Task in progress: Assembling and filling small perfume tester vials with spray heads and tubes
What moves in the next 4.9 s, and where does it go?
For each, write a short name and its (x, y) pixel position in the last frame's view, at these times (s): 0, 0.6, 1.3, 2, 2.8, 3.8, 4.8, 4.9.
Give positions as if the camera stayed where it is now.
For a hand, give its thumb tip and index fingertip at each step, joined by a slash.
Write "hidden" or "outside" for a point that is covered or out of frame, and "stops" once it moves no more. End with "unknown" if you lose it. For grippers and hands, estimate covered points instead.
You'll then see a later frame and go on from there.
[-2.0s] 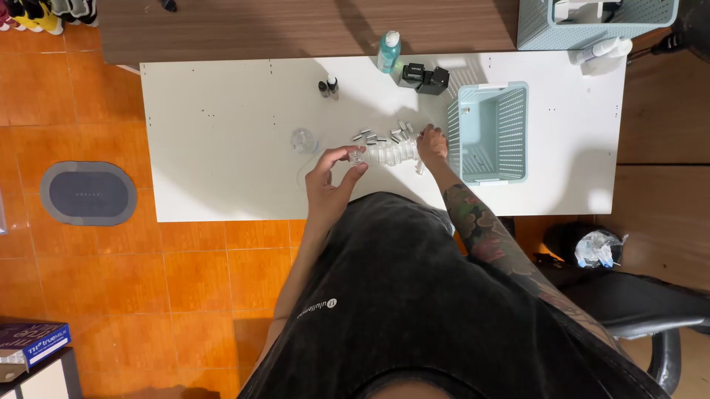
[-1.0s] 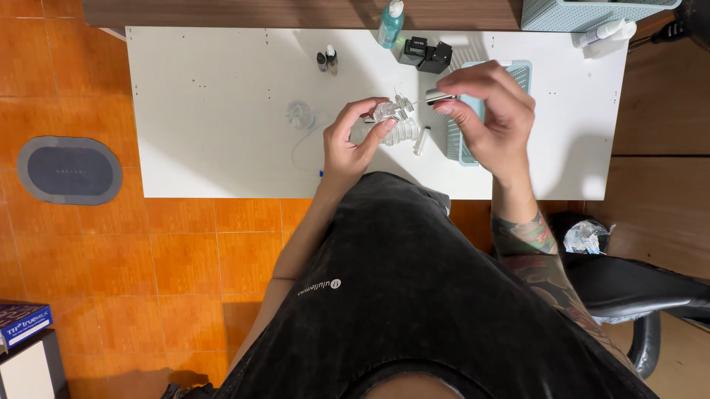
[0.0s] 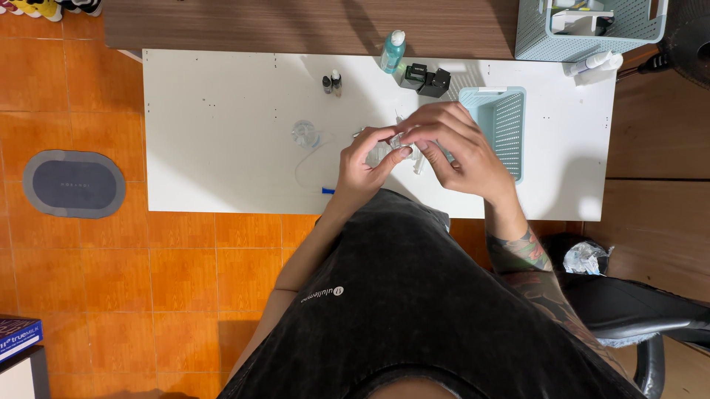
small clear glass vial: (396, 141) (402, 143) (406, 147) (433, 143) (471, 110) stops
silver spray head: (408, 137) (416, 138) (418, 143) (442, 139) (478, 109) stops
left hand: (406, 150)/(399, 132) (413, 152)/(408, 134) (413, 155)/(407, 137) (426, 156)/(414, 120) (355, 144)/(348, 125) (594, 288)/(594, 305) (549, 251)/(576, 212) (513, 258)/(541, 212)
right hand: (411, 141)/(401, 140) (413, 147)/(415, 128) (413, 150)/(404, 135) (432, 145)/(433, 131) (477, 112)/(476, 104) (485, 122)/(497, 101) (409, 160)/(410, 144) (412, 158)/(415, 141)

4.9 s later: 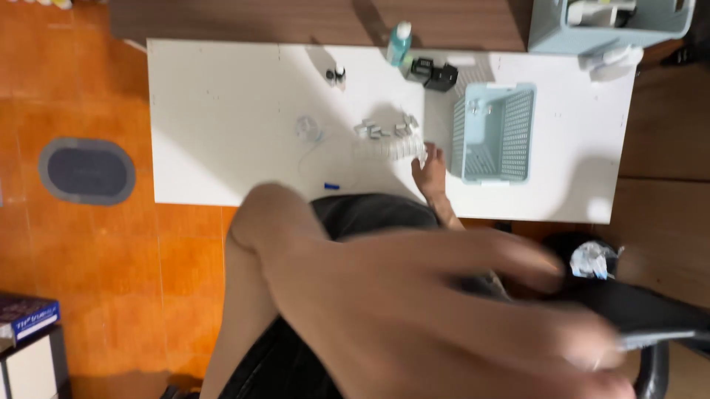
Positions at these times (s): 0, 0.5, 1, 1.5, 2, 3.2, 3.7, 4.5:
clear plastic syringe: (423, 156) (423, 156) (428, 147) (429, 152) (426, 164) (432, 141) (438, 146) (450, 159)
thin clear tube with blue adapter: (331, 186) (331, 186) (331, 186) (331, 186) (300, 157) (355, 146) (372, 123) (381, 131)
left hand: (516, 268)/(549, 222) (353, 166)/(345, 155) (351, 167)/(343, 166) (349, 181)/(340, 170) (347, 172)/(348, 167) (373, 132)/(373, 129) (398, 138)/(400, 135) (407, 153)/(413, 146)
right hand: (422, 147)/(425, 130) (423, 148)/(428, 139) (424, 152)/(436, 146) (426, 160)/(435, 151) (430, 166)/(424, 161) (422, 141)/(423, 134) (423, 149)/(428, 135) (436, 160)/(437, 145)

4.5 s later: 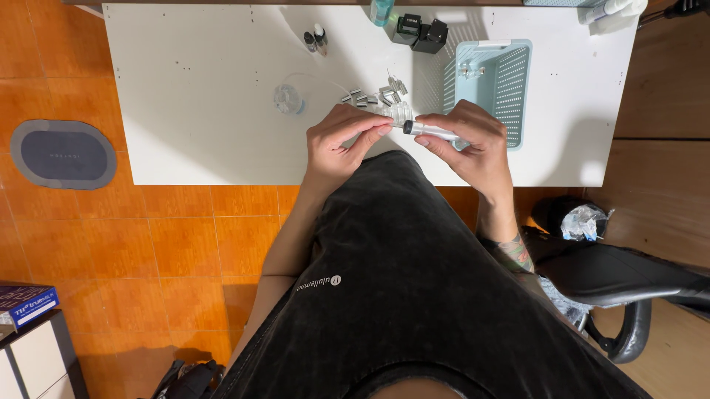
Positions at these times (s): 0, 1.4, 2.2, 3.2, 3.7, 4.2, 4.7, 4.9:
clear plastic syringe: (430, 131) (426, 126) (420, 133) (438, 121) (434, 122) (434, 119) stops
thin clear tube with blue adapter: (346, 102) hidden (361, 127) (356, 118) (356, 121) (357, 118) (361, 125) (362, 122)
left hand: (384, 126)/(389, 118) (385, 121)/(388, 116) (389, 127)/(387, 129) (363, 120)/(368, 107) (358, 121)/(363, 113) (361, 122)/(363, 106) (365, 132)/(369, 111) (361, 128)/(364, 106)
right hand: (416, 133)/(416, 117) (410, 132)/(412, 115) (407, 139)/(404, 125) (421, 128)/(423, 111) (419, 131)/(420, 114) (420, 128)/(424, 110) stops

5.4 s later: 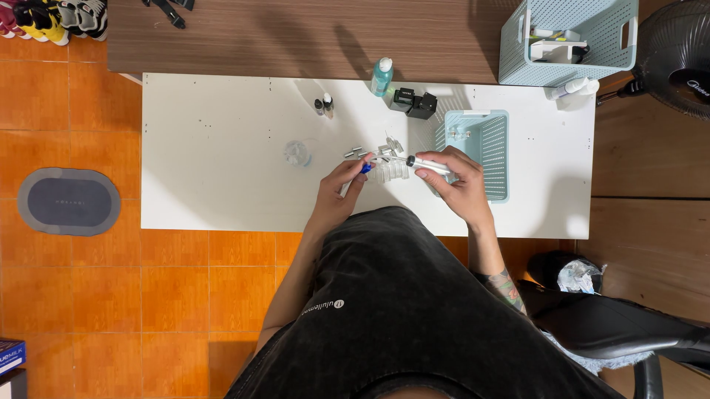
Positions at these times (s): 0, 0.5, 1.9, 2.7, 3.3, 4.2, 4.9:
clear plastic syringe: (428, 165) (428, 164) (376, 168) (367, 166) (370, 169) (387, 166) (357, 151)
thin clear tube with blue adapter: (366, 167) (365, 166) (321, 159) (325, 144) (328, 137) (352, 124) (323, 110)
left hand: (365, 176)/(367, 153) (366, 181)/(365, 152) (364, 163)/(380, 156) (343, 159)/(367, 157) (342, 158)/(365, 155) (357, 147)/(379, 146) (326, 129)/(351, 130)
right hand: (416, 171)/(419, 157) (417, 171)/(419, 157) (398, 179)/(396, 179) (384, 182)/(389, 192) (389, 187)/(392, 192) (411, 193)/(414, 193) (383, 186)/(386, 188)

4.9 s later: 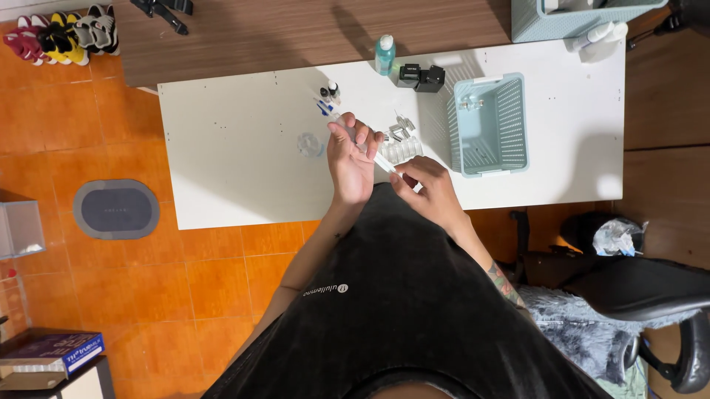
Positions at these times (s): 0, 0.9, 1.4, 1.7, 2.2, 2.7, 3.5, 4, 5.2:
clear plastic syringe: (362, 143) (381, 137) (410, 137) (415, 135) (407, 136) (401, 135) (398, 128) (397, 126) (397, 154)
thin clear tube with blue adapter: (324, 107) (335, 100) (354, 110) (356, 107) (348, 95) (352, 90) (348, 85) (351, 85) (371, 101)
left hand: (329, 126)/(353, 123) (353, 120)/(372, 109) (400, 117)/(402, 113) (407, 111)/(400, 115) (406, 101)/(393, 106) (403, 102)/(389, 105) (395, 95)/(387, 96) (387, 96)/(386, 92) (377, 125)/(413, 123)
right hand: (390, 174)/(394, 175) (413, 177)/(412, 159) (440, 157)/(415, 152) (440, 150)/(420, 150) (406, 165)/(405, 154) (390, 168)/(383, 163) (447, 183)/(448, 179) (459, 222)/(465, 230) (391, 217)/(383, 154)

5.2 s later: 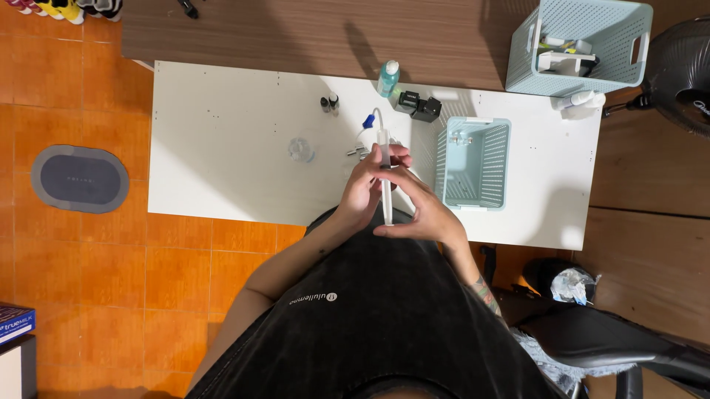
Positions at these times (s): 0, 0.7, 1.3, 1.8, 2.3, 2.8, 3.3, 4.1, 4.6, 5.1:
clear plastic syringe: (386, 174) (432, 168) (425, 173) (420, 173) (418, 173) (421, 172) (419, 173) (432, 168) (427, 165) (425, 164)
thin clear tube with blue adapter: (369, 120) (347, 171) (344, 172) (343, 170) (342, 171) (344, 170) (344, 171) (354, 167) stops
left hand: (372, 143)/(405, 147) (373, 387)/(433, 390) (338, 229)/(364, 233) (344, 244)/(367, 248) (425, 398)/(470, 395) outside outside (401, 285)/(395, 301) (389, 168)/(389, 147) (390, 166)/(391, 148)
right hand: (371, 234)/(373, 172) (506, 181)/(437, 161) (497, 187)/(427, 165) (490, 185)/(420, 165) (490, 186)/(419, 166) (492, 185)/(423, 164) (491, 186)/(420, 167) (506, 179)/(433, 161) (499, 169)/(425, 158) (486, 169)/(427, 158)

